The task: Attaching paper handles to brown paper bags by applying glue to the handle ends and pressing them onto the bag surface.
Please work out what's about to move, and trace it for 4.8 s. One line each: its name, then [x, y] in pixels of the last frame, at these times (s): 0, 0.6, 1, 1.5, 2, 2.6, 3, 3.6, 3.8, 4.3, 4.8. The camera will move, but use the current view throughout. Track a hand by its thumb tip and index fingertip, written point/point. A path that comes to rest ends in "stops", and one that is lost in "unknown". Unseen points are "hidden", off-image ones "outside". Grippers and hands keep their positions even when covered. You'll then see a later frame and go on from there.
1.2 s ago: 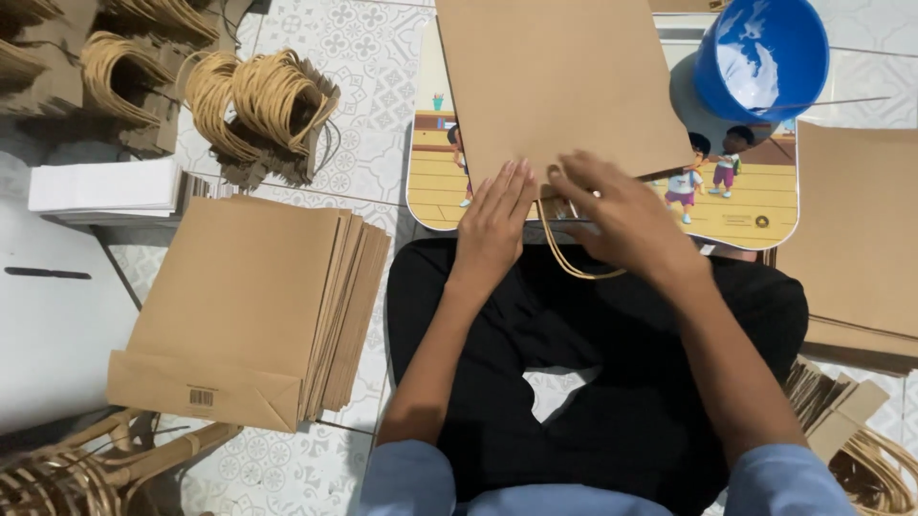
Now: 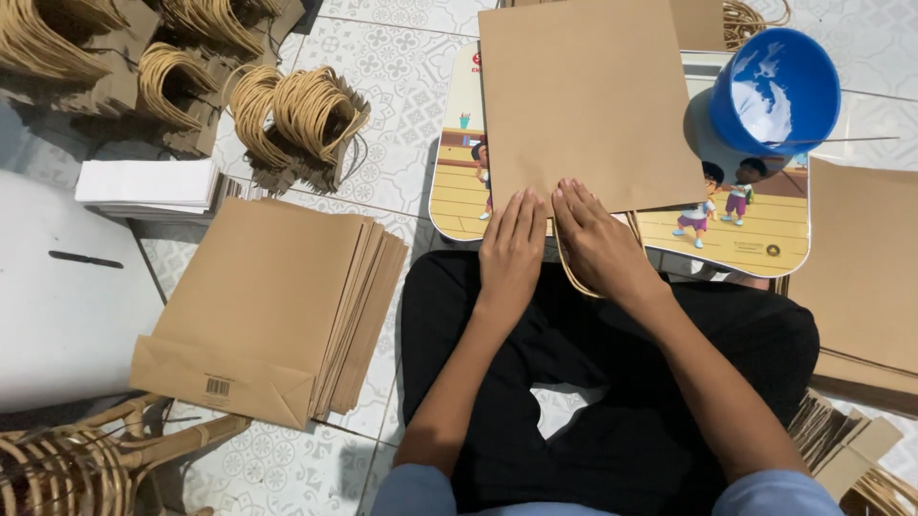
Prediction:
left hand: [536, 217]/[544, 198] [542, 223]/[553, 193] [540, 198]/[536, 178] [534, 234]/[543, 201] [529, 239]/[537, 191] [543, 235]/[552, 194] [541, 235]/[550, 195] [537, 235]/[548, 197] [537, 234]/[545, 199] [540, 231]/[549, 199] [538, 240]/[547, 200]
right hand: [567, 234]/[558, 194] [568, 234]/[557, 195] [567, 239]/[552, 197] [568, 240]/[554, 197] [572, 243]/[555, 196] [581, 251]/[568, 201] [590, 255]/[591, 215] [565, 256]/[552, 198] [576, 255]/[554, 214] [581, 249]/[552, 195] [590, 258]/[587, 214]

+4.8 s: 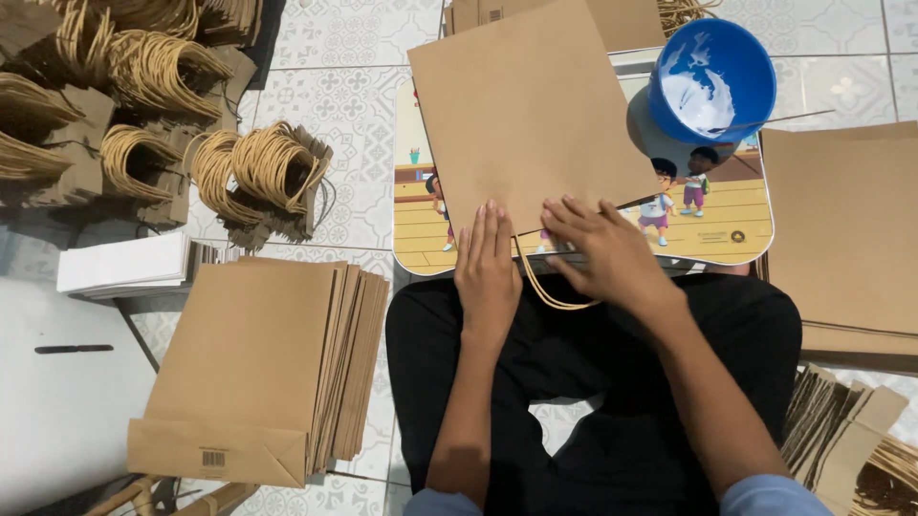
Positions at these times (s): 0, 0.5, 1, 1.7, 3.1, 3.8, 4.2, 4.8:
left hand: [504, 251]/[504, 211] [512, 249]/[525, 206] [511, 245]/[530, 207] [512, 244]/[531, 206] [534, 253]/[569, 223] [541, 333]/[548, 254] [553, 258]/[559, 204] [558, 256]/[563, 201]
right hand: [553, 262]/[544, 220] [566, 261]/[552, 218] [554, 258]/[545, 202] [535, 259]/[532, 217] [603, 259]/[573, 210] [588, 237]/[571, 203] [600, 253]/[569, 209] [580, 234]/[567, 202]

